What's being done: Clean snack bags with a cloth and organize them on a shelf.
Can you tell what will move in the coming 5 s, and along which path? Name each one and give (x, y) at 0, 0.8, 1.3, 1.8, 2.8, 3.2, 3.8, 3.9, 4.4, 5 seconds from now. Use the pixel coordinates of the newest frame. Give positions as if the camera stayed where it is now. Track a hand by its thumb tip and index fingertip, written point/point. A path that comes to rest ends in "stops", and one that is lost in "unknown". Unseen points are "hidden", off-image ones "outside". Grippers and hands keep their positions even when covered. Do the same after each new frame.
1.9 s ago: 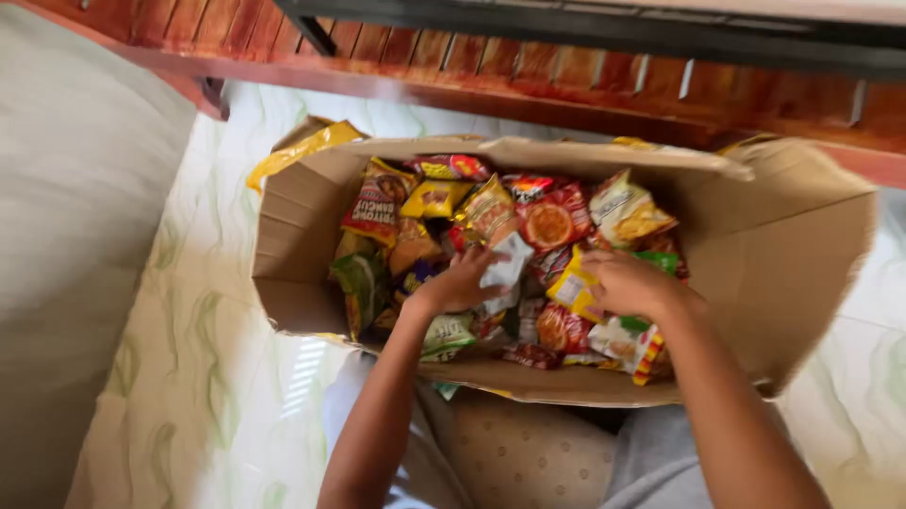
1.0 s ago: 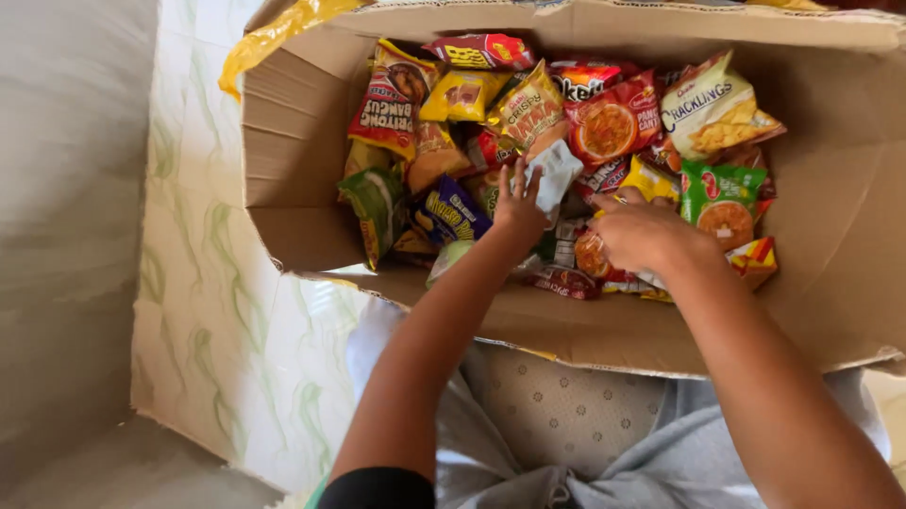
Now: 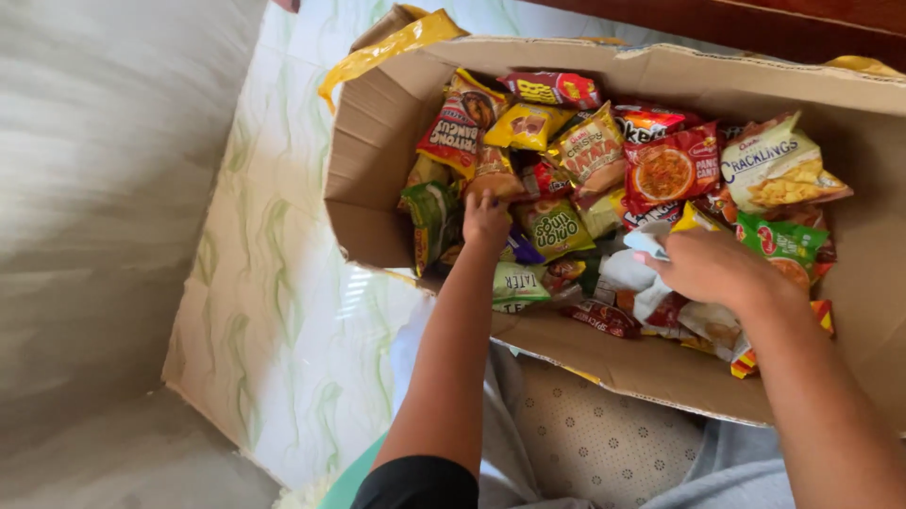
pale blue cleaning cloth: (640, 271) (754, 180) (646, 227) (656, 206) (853, 155) (739, 179) (808, 163) (838, 160) (632, 228) (654, 265)
purple Cheese Ring snack bag: (518, 246) (629, 167) (705, 141) (546, 105) (652, 187) (650, 229) (602, 193) (603, 194) (573, 178) (620, 227)
left hand: (501, 237)/(508, 227) (581, 191)/(575, 169) (602, 150)/(582, 119) (577, 147)/(524, 111) (607, 174)/(616, 149) (588, 170)/(637, 137) (560, 159)/(615, 147) (566, 157)/(626, 149) (598, 182)/(647, 187) (629, 177)/(667, 185)
right hand: (642, 263)/(659, 255) (774, 174)/(769, 149) (764, 153)/(750, 127) (715, 168)/(703, 152) outside (831, 175)/(762, 76) outside outside (903, 181)/(768, 145) (680, 213)/(673, 156)

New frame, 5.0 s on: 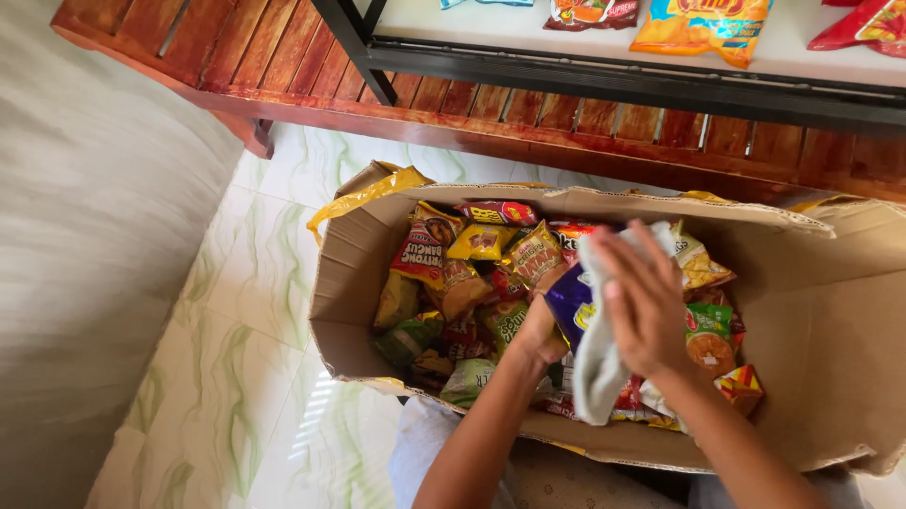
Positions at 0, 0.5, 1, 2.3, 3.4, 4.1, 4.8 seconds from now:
pale blue cleaning cloth: (602, 322) (583, 326) (618, 329) (685, 268) (597, 265) (608, 312) (608, 326)
purple Cheese Ring snack bag: (571, 303) (555, 279) (593, 300) (565, 258) (549, 253) (575, 281) (592, 285)
left hand: (570, 262)/(600, 267) (546, 263)/(579, 263) (571, 260)/(596, 254) (562, 277)/(534, 235) (522, 250)/(580, 261) (526, 250)/(570, 250) (520, 255)/(558, 221)
right hand: (612, 281)/(598, 242) (576, 312)/(582, 255) (644, 261)/(644, 222) (723, 229)/(721, 232) (539, 342)/(524, 295) (608, 300)/(637, 236) (612, 278)/(646, 231)

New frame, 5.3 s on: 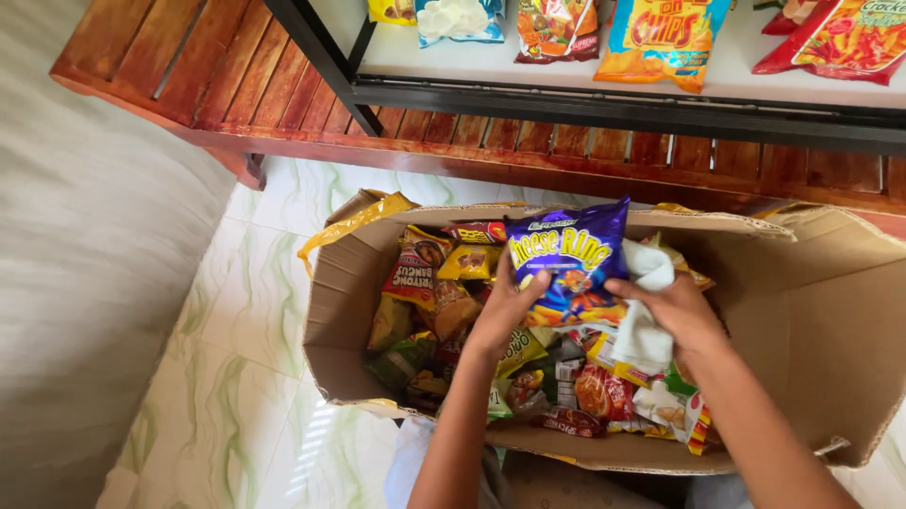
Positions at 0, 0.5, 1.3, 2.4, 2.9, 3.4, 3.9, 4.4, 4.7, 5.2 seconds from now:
pale blue cleaning cloth: (644, 311) (670, 257) (658, 233) (594, 332) (594, 332) (594, 332) (594, 332) (594, 332) (586, 325) (590, 322)
purple Cheese Ring snack bag: (569, 263) (538, 261) (600, 290) (866, 69) (879, 45) outside stops
light green Tater Thins snack bag: (490, 403) (490, 403) (490, 403) (490, 403) (490, 403) (490, 403) (490, 403) (490, 403) (490, 403) (425, 297)
left hand: (546, 274)/(519, 239) (531, 285)/(510, 236) (584, 321)/(574, 267) (759, 114)/(744, 58) (760, 109)/(740, 44) (696, 176)/(692, 109) (582, 335)/(582, 293) (554, 327)/(560, 306) (538, 320)/(543, 296) (514, 315)/(506, 282)
right hand: (610, 290)/(618, 269) (709, 221)/(692, 229) (659, 252)/(658, 229) (795, 190)/(885, 136) (836, 117)/outside (831, 154)/(897, 67) (620, 321)/(609, 280) (622, 343)/(594, 332) (610, 372)/(576, 337) (521, 388)/(490, 357)

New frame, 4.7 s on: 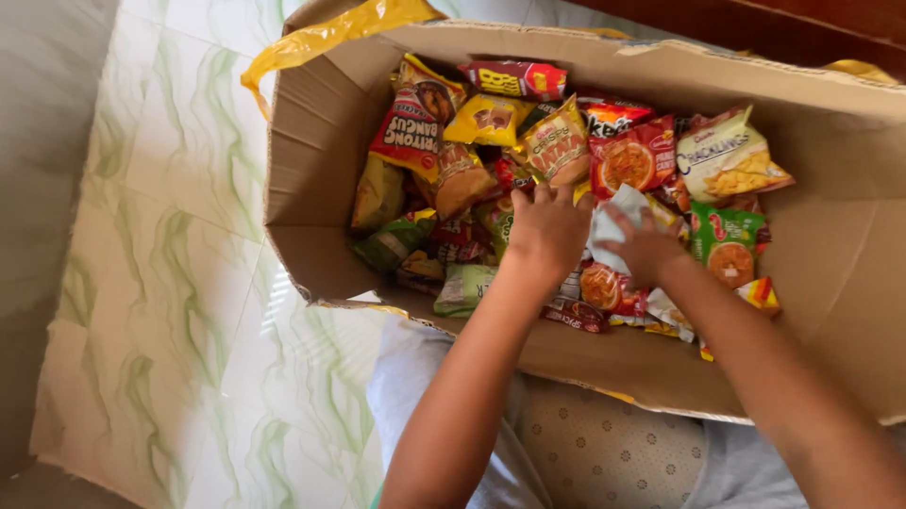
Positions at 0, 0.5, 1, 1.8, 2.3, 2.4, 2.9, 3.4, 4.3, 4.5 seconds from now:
pale blue cleaning cloth: (617, 229) (642, 236) (685, 247) (850, 323) outside (810, 224) (806, 222) (828, 190) (881, 227) (860, 216)
light green Tater Thins snack bag: (467, 290) (519, 289) (609, 245) (729, 246) (730, 234) (799, 229) (807, 227) (754, 244) (770, 242) (708, 223)
left hand: (572, 228)/(580, 195) (544, 222)/(535, 175) (599, 181)/(548, 106) (640, 219)/(637, 200) (668, 200)/(633, 153) (673, 230)/(652, 182) (661, 228)/(667, 181) (658, 201)/(645, 142) (662, 214)/(674, 188) (673, 219)/(653, 176)
right hand: (631, 281)/(595, 238) (532, 299)/(495, 262) (635, 250)/(621, 179) (777, 278)/(767, 238) (820, 263)/(862, 193) (675, 309)/(676, 240) (701, 271)/(718, 210) (839, 177)/(831, 147) (760, 238)/(750, 194) (782, 213)/(791, 176)

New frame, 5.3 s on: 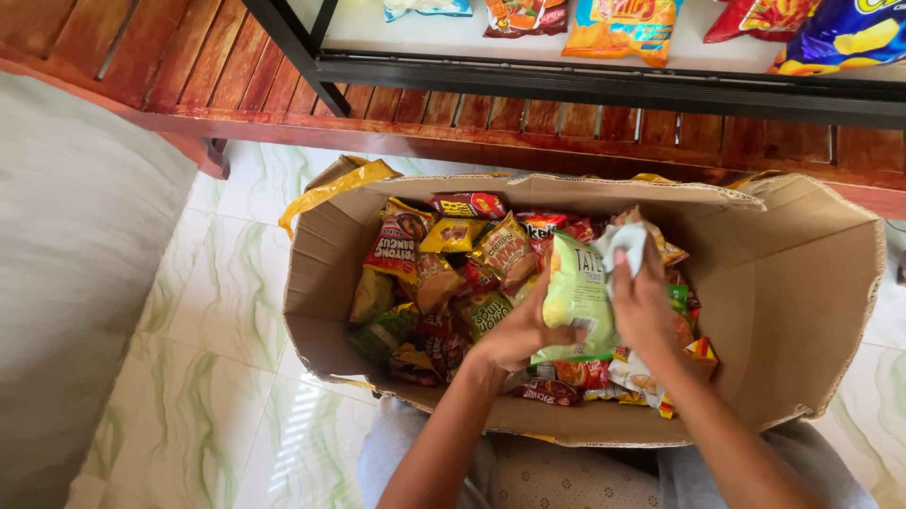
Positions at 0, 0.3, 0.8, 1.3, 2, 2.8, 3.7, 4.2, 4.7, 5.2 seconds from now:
pale blue cleaning cloth: (623, 252) (566, 277) (565, 269) (589, 292) (662, 271) (604, 262) (581, 263) (661, 261) (627, 263) (674, 263)
light green Tater Thins snack bag: (578, 300) (565, 270) (539, 271) (556, 277) (573, 268) (566, 289) (574, 263) (582, 280) (591, 282) (582, 267)
left hand: (581, 342)/(568, 251) (557, 301)/(544, 252) (529, 268)/(545, 258) (514, 259)/(532, 231) (561, 289)/(552, 261) (588, 345)/(579, 274) (563, 321)/(551, 269) (564, 335)/(551, 256) (546, 287)/(553, 235) (550, 286)/(550, 265)
right hand: (618, 256)/(615, 226) (547, 321)/(536, 280) (543, 319)/(546, 278) (559, 297)/(562, 266) (627, 268)/(630, 264) (594, 289)/(611, 236) (584, 313)/(570, 269) (662, 249)/(656, 231) (573, 300)/(593, 259) (629, 273)/(628, 257)

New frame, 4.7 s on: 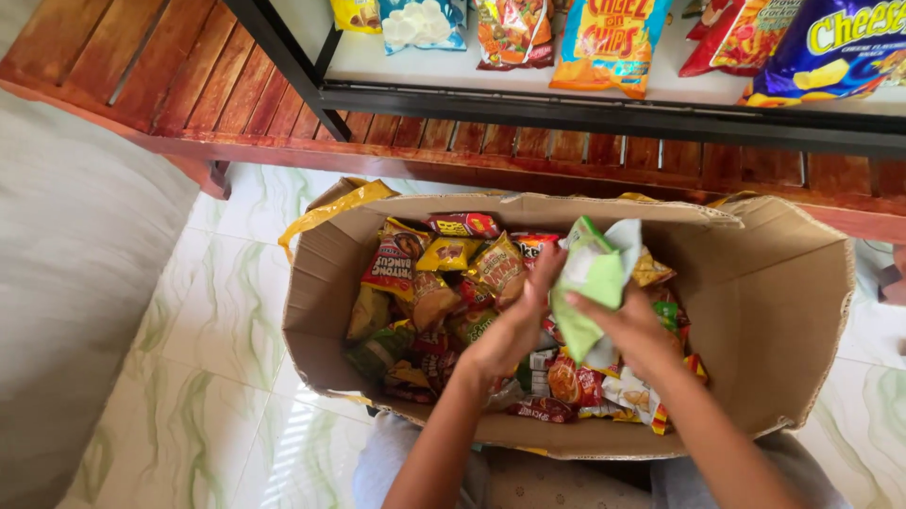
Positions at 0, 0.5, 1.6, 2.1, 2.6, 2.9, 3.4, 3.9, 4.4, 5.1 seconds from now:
pale blue cleaning cloth: (620, 269) (666, 269) (583, 272) (540, 289) (620, 274) (571, 283) (605, 288) (659, 282) (650, 278) (586, 266)
light green Tater Thins snack bag: (586, 287) (578, 273) (544, 291) (585, 265) (574, 294) (555, 264) (555, 269) (590, 281) (564, 269) (556, 276)
left hand: (542, 289)/(549, 242) (546, 290)/(547, 272) (565, 333)/(546, 270) (548, 303)/(559, 289) (578, 351)/(573, 293) (567, 337)/(568, 288) (571, 330)/(556, 274) (543, 284)/(516, 246) (547, 291)/(546, 282) (566, 331)/(551, 278)
right hand: (569, 304)/(588, 266) (623, 278)/(621, 264) (576, 319)/(573, 271) (534, 345)/(521, 302) (620, 271)/(632, 233) (547, 322)/(596, 260) (574, 293)/(583, 258) (619, 283)/(617, 273) (634, 268)/(640, 259) (568, 317)/(570, 268)

